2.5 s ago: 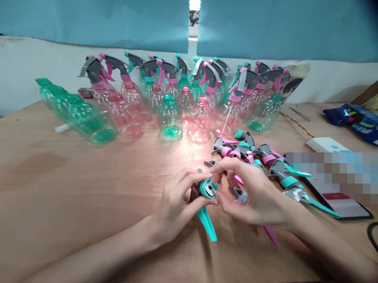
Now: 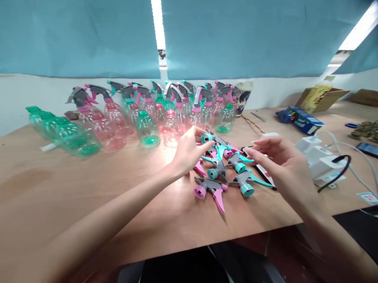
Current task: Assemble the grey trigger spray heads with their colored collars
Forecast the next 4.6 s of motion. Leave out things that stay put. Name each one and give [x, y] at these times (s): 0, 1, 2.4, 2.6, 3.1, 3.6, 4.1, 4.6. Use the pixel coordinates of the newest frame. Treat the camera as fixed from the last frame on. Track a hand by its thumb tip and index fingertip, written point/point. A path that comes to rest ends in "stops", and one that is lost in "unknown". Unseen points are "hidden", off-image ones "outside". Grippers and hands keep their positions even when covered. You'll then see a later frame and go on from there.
grey spray head with teal collar: [211, 141] [217, 150] [217, 150] [217, 150] hidden hidden hidden hidden
grey spray head with pink collar: [198, 167] [198, 167] [187, 164] [169, 171] [163, 181] [162, 178] [162, 178] [162, 175]
grey spray head with pink collar: [194, 150] [194, 150] [194, 150] [194, 150] [194, 150] [188, 150] [182, 160] [172, 159]
grey spray head with pink collar: [211, 189] [211, 189] [201, 182] [204, 180] [203, 177] [205, 180] [197, 178] [198, 169]
left hand: [212, 143]/[206, 138] [208, 202]/[214, 195] [177, 169]/[188, 170] [165, 179]/[176, 173] [168, 188]/[169, 182] [166, 184]/[170, 176] [166, 182]/[169, 174] [165, 180]/[168, 172]
right hand: [248, 151]/[253, 147] [215, 206]/[216, 170] [203, 203]/[200, 179] [201, 202]/[204, 176] [189, 187]/[195, 165] [185, 163]/[191, 148] [183, 176]/[183, 167] [206, 154]/[201, 146]

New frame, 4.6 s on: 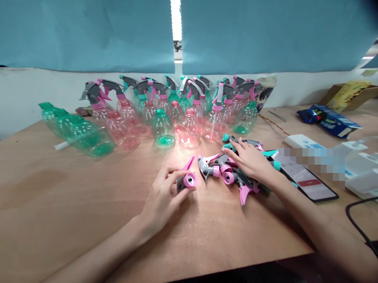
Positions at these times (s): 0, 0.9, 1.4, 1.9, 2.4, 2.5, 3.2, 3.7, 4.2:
grey spray head with pink collar: [185, 179] [187, 183] [182, 182] [184, 183] [187, 186] [187, 186] [176, 170] [178, 171] [187, 182]
left hand: [190, 186]/[192, 177] [190, 187]/[193, 180] [189, 185]/[189, 178] [190, 187]/[191, 179] [191, 189]/[194, 183] [191, 189]/[194, 185] [179, 175]/[176, 168] [180, 175]/[179, 169] [193, 188]/[192, 177]
right hand: [229, 156]/[222, 147] [191, 185]/[196, 176] [196, 185]/[188, 178] [195, 187]/[190, 182] [196, 186]/[193, 188] [198, 184]/[195, 189] [203, 182]/[202, 186] [202, 202]/[205, 202] [202, 173]/[193, 171]

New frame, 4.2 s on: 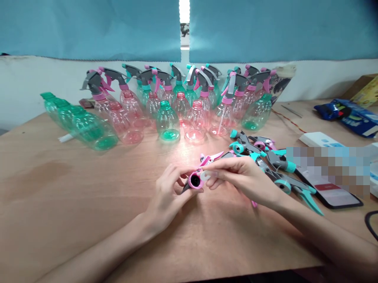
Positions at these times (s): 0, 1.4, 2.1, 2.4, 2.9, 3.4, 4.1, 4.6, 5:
grey spray head with pink collar: [193, 181] [196, 186] [198, 186] [197, 184] [196, 181] [139, 172] stops
grey spray head with pink collar: [207, 160] [207, 160] [207, 160] [207, 160] [207, 160] [207, 160] [217, 167] [201, 171] [196, 172]
left hand: [199, 187]/[199, 175] [198, 191]/[207, 175] [199, 189]/[208, 182] [198, 190]/[207, 177] [196, 186]/[204, 172] [147, 178]/[146, 160] [219, 180]/[220, 169] [207, 180]/[211, 167] [197, 179]/[203, 166]
right hand: [210, 173]/[200, 170] [212, 188]/[202, 175] [206, 188]/[196, 161] [211, 185]/[201, 161] [203, 185]/[203, 162] [232, 145]/[240, 134] [268, 112]/[255, 124] [220, 149]/[218, 155] [214, 159]/[217, 161]

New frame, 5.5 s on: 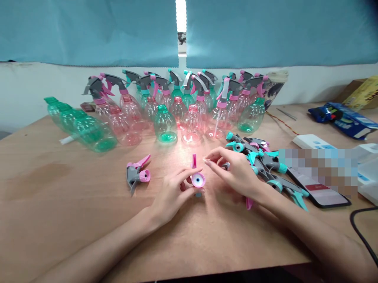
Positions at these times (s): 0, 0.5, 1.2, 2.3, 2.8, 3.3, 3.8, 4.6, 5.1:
grey spray head with pink collar: [197, 179] [196, 179] [198, 173] [198, 173] [193, 173] [194, 174] [198, 172] [197, 172] [197, 175]
left hand: [199, 187]/[205, 174] [199, 188]/[204, 178] [200, 184]/[212, 171] [203, 186]/[211, 174] [200, 183]/[201, 172] [202, 184]/[207, 179] [204, 185]/[208, 180] [202, 184]/[209, 180] [202, 185]/[207, 178]
right hand: [208, 164]/[208, 163] [199, 184]/[207, 176] [202, 185]/[207, 172] [202, 183]/[212, 173] [199, 173]/[205, 165] [199, 179]/[202, 171] [204, 181]/[204, 169] [205, 181]/[204, 169] [202, 176]/[200, 169]

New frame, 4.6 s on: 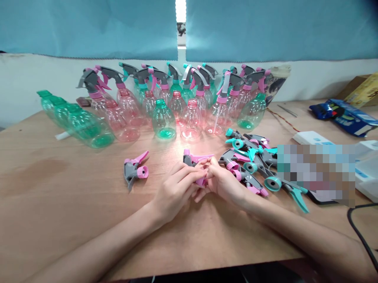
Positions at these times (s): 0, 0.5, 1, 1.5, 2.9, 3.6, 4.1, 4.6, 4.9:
grey spray head with pink collar: [196, 168] [195, 172] [195, 171] [193, 171] [191, 171] [186, 164] [191, 169] [190, 170] [193, 172]
left hand: [200, 181]/[207, 177] [200, 181]/[205, 174] [200, 181]/[200, 173] [195, 178]/[194, 171] [192, 181]/[198, 169] [189, 173]/[190, 162] [196, 178]/[195, 168] [197, 179]/[195, 169] [198, 182]/[197, 171]
right hand: [204, 177]/[203, 165] [201, 173]/[199, 166] [202, 173]/[199, 165] [199, 169]/[204, 160] [199, 175]/[199, 177] [204, 165]/[205, 168] [204, 171]/[192, 172] [199, 175]/[197, 177] [204, 168]/[199, 158]

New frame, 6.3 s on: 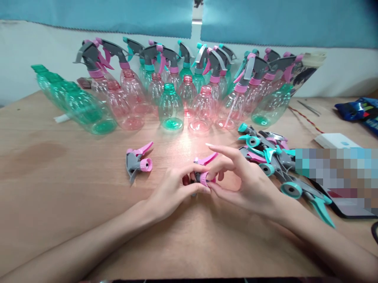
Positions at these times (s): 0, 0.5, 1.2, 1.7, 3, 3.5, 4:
grey spray head with pink collar: [202, 175] [203, 178] [197, 174] [167, 162] [156, 155] stops
grey spray head with pink collar: [255, 176] [255, 176] [255, 176] hidden [290, 201] [237, 201] [231, 211]
left hand: [207, 189]/[213, 178] [210, 191]/[214, 179] [207, 186]/[210, 170] [177, 172]/[181, 167] [267, 195]/[265, 188] [229, 215]/[216, 207] [220, 218]/[224, 231]
right hand: [213, 185]/[208, 147] [213, 186]/[203, 160] [211, 177]/[208, 177] [207, 188]/[204, 188] [304, 213]/[295, 208] [283, 199]/[269, 193] [227, 167]/[224, 154]

